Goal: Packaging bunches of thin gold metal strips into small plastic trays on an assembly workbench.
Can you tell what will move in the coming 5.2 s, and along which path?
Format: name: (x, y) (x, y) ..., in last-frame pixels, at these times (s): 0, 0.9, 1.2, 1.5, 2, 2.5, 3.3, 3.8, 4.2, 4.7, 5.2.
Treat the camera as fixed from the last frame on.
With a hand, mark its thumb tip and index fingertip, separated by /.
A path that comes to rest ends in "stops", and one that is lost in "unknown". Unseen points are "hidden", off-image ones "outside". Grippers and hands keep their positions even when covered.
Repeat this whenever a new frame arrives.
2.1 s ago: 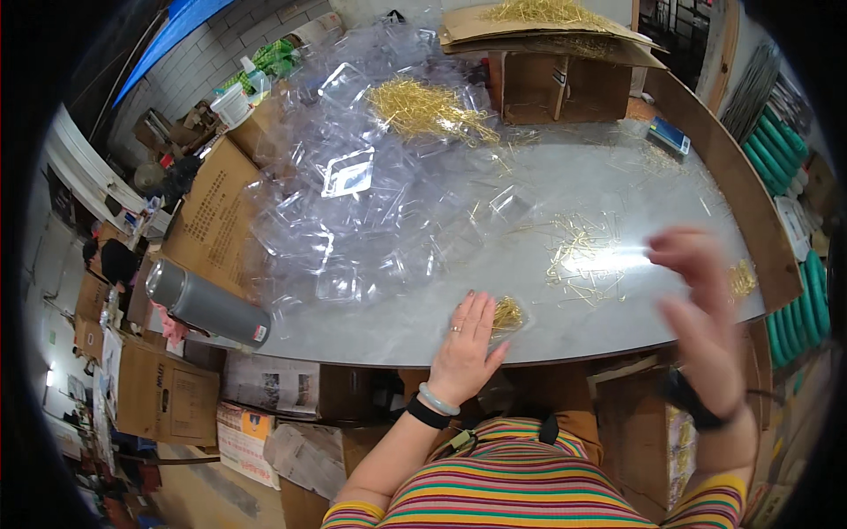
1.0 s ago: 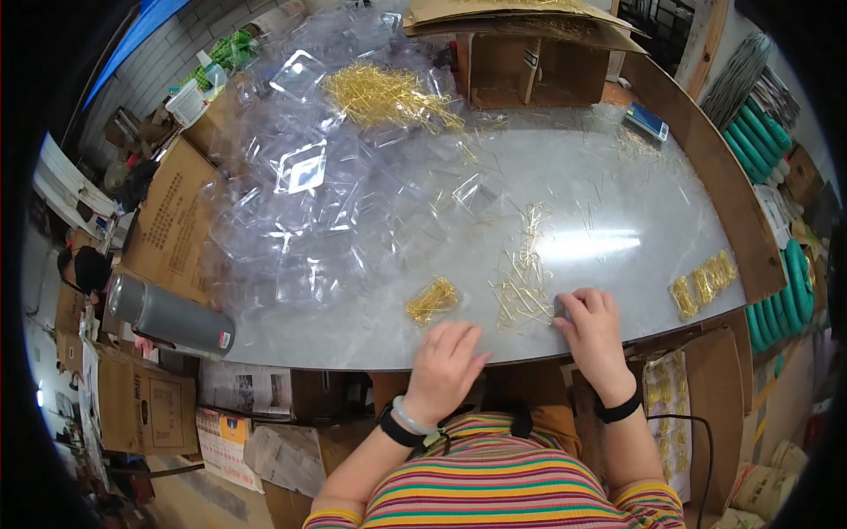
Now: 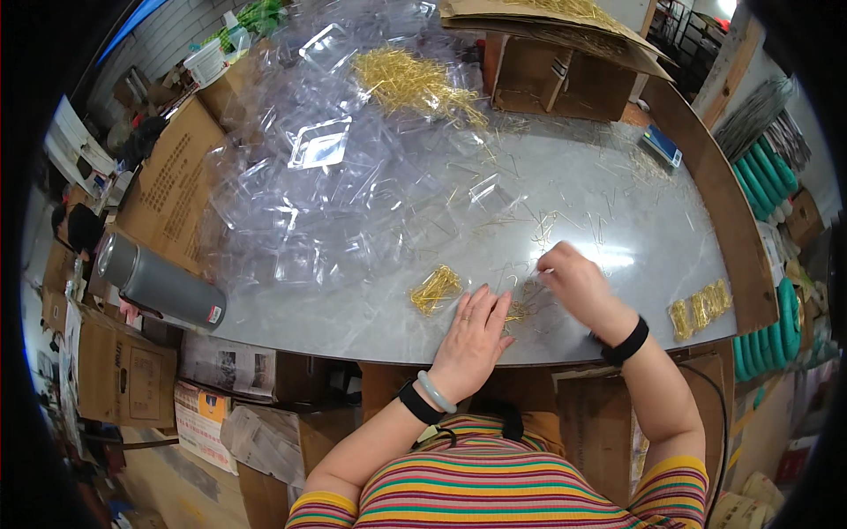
small bunch of thin gold strips: (517, 303) (527, 310) (521, 313) (534, 319) (545, 330) (536, 330) (557, 331) (557, 334) (552, 336) (525, 338) (540, 335)
left hand: (507, 339)/(506, 294) (510, 341)/(509, 294) (508, 341)/(504, 290) (509, 341)/(518, 298) (502, 341)/(512, 297) (487, 351)/(489, 304) (491, 343)/(503, 299) (491, 351)/(490, 300) (492, 347)/(492, 305) (453, 340)/(456, 328) (475, 354)/(477, 308)
right hand: (542, 279)/(543, 269) (532, 275)/(514, 266) (545, 309)/(525, 291) (546, 326)/(537, 312) (516, 349)/(526, 289) (537, 339)/(524, 315) (516, 342)/(514, 305) (519, 355)/(528, 304) (509, 355)/(510, 310) (502, 350)/(499, 316) (505, 348)/(504, 315)

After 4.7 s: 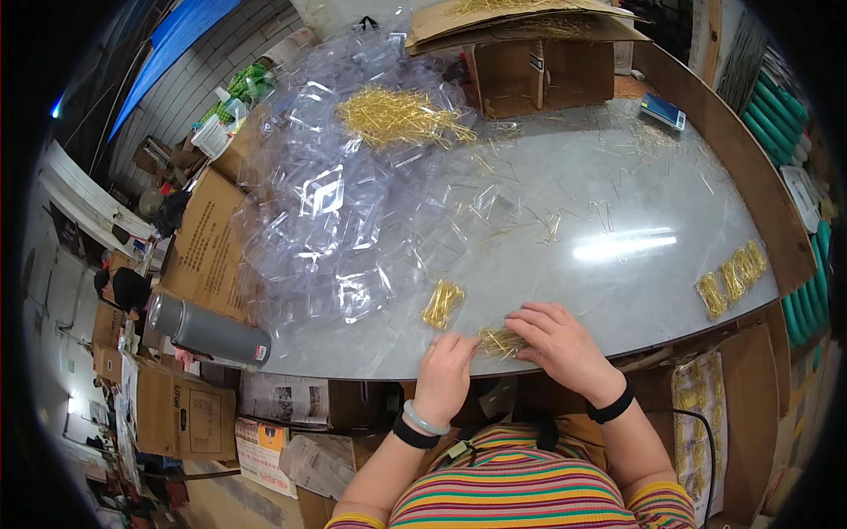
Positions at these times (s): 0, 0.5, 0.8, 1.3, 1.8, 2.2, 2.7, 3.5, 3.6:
small bunch of thin gold strips: (499, 343) (508, 339) (514, 342) (518, 336) (505, 334) (497, 340) (523, 332) (492, 342) (493, 341)
left hand: (474, 352)/(475, 341) (498, 363)/(490, 319) (499, 362)/(498, 317) (507, 350)/(508, 309) (505, 354)/(499, 305) (485, 362)/(478, 323) (507, 355)/(509, 313) (476, 373)/(465, 364) (477, 371)/(467, 364)
right hand: (522, 356)/(512, 323) (524, 354)/(515, 321) (538, 348)/(521, 312) (532, 355)/(520, 310) (517, 349)/(508, 316) (523, 347)/(509, 324) (543, 350)/(541, 308) (520, 353)/(506, 327) (521, 353)/(507, 327)

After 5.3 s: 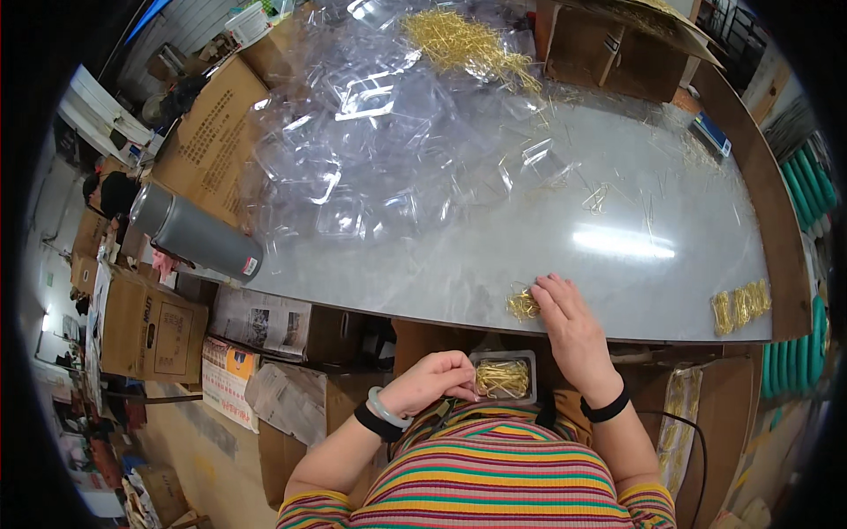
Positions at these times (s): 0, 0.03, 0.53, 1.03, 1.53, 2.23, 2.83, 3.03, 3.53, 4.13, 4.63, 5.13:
small clear plastic tray of gold strips: (503, 378) (501, 375) (502, 369) (511, 301) (532, 303) (531, 297) (526, 292) (523, 292) (519, 292) (504, 298) (534, 288) (537, 287)
small bunch of thin gold strips: (524, 304) (524, 304) (502, 365) hidden hidden hidden hidden hidden hidden hidden hidden hidden
left hand: (471, 365)/(475, 375) (471, 366)/(474, 376) (483, 361)/(491, 369) (494, 294)/(484, 277) (518, 316)/(514, 286) (516, 313)/(512, 282) (509, 314)/(510, 289) (506, 312)/(508, 285) (504, 313)/(507, 284) (492, 325)/(485, 262) (516, 335)/(509, 288) (532, 337)/(514, 273)
right hand: (552, 317)/(538, 288) (552, 316)/(538, 287) (522, 380)/(514, 362) (529, 311)/(526, 293) (550, 329)/(563, 300) (539, 320)/(556, 286) (540, 319)/(553, 287) (533, 310)/(540, 278) (530, 302)/(530, 276) (491, 334)/(501, 281) (519, 312)/(539, 268) (537, 316)/(556, 264)

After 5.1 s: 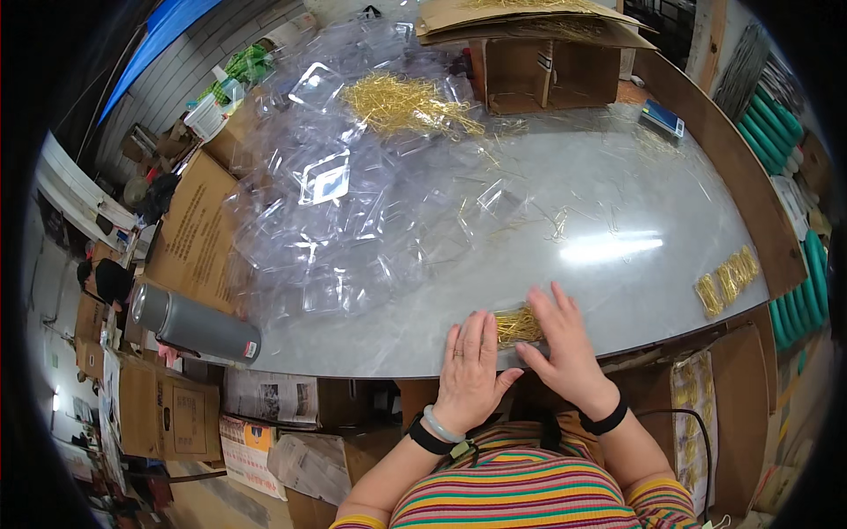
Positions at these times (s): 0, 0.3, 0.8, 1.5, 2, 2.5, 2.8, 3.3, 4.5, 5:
small clear plastic tray of gold strips: (515, 325) (511, 329) (512, 329) (505, 337) (498, 332) (594, 315) (681, 295) stops
loose bunch of thin gold strips: hidden hidden hidden hidden hidden (664, 147) (664, 147) (664, 147) (655, 153) (616, 237)
left hand: (521, 371)/(491, 317) (518, 363)/(490, 315) (490, 346)/(492, 309) (503, 351)/(493, 310) (496, 364)/(474, 312) (484, 368)/(467, 317) (482, 364)/(467, 313) (479, 351)/(469, 303) (467, 361)/(460, 331) (472, 361)/(462, 328)
right hand: (521, 351)/(528, 299) (517, 357)/(518, 311) (518, 348)/(520, 307) (501, 370)/(507, 315) (497, 352)/(507, 313) (580, 337)/(599, 301) (662, 306)/(688, 284) (727, 313)/(742, 299) (692, 178)/(690, 172) (659, 148)/(649, 134)

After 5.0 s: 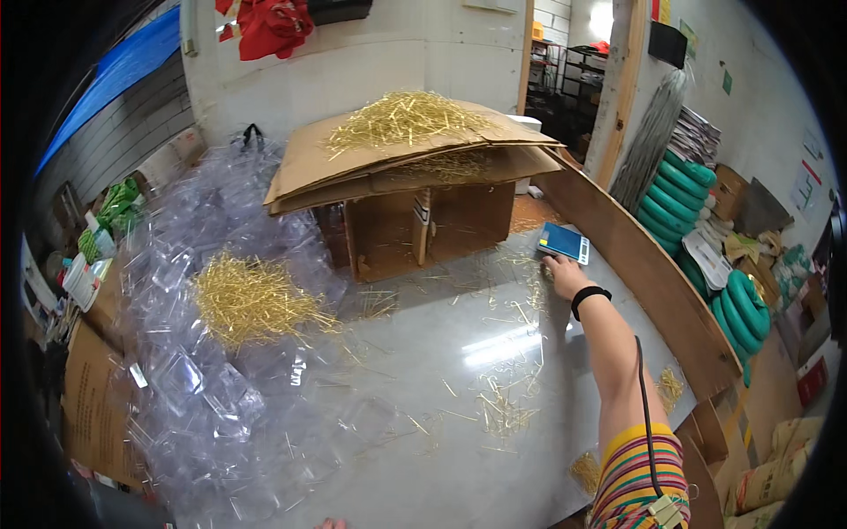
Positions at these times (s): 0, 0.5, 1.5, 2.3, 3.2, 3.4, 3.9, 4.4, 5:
loose bunch of thin gold strips: (508, 397) (486, 401) (465, 411) (443, 466) (408, 480) (412, 488) (413, 485) (416, 477) (400, 509)
left hand: outside outside outside/(360, 527) outside/(369, 520) outside/(366, 512) outside/(363, 512) outside/(359, 511) outside/(360, 505) outside/(376, 507)
right hand: (555, 276)/(543, 260) (520, 262)/(507, 251) (440, 375)/(412, 353) (427, 527)/(422, 493) outside/(397, 511) outside/(421, 519) outside (422, 520)/(418, 497) (420, 512)/(380, 506)

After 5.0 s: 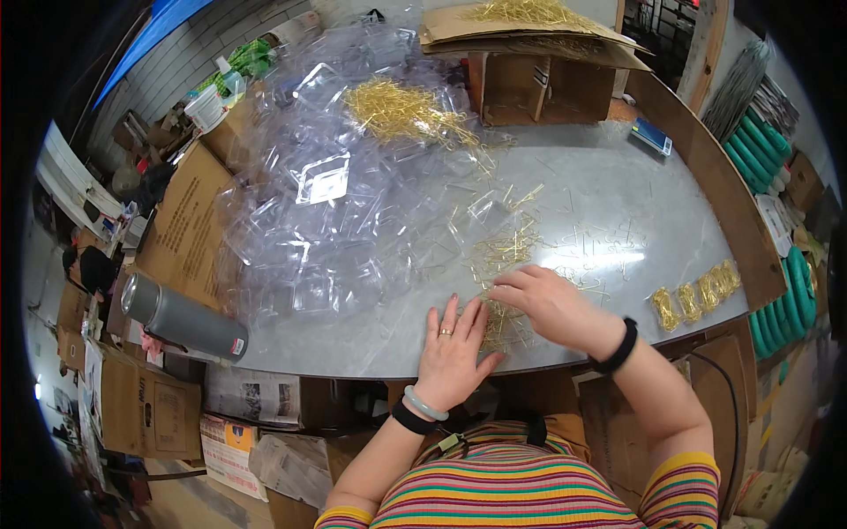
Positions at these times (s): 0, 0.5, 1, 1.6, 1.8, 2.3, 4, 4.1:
loose bunch of thin gold strips: (507, 304) (506, 312) (498, 316) (494, 334) (499, 339) (498, 336) (464, 340) (464, 340)
left hand: (497, 353)/(482, 305) (496, 354)/(487, 310) (497, 353)/(472, 300) (492, 360)/(495, 323) (493, 363)/(501, 331) (490, 360)/(489, 319) (463, 361)/(458, 314) (464, 361)/(459, 315)
right hand: (525, 309)/(492, 294) (525, 280)/(513, 265) (534, 330)/(534, 298) (529, 327)/(520, 305) (529, 317)/(533, 301) (518, 326)/(502, 305) (492, 353)/(478, 332) (492, 353)/(479, 333)

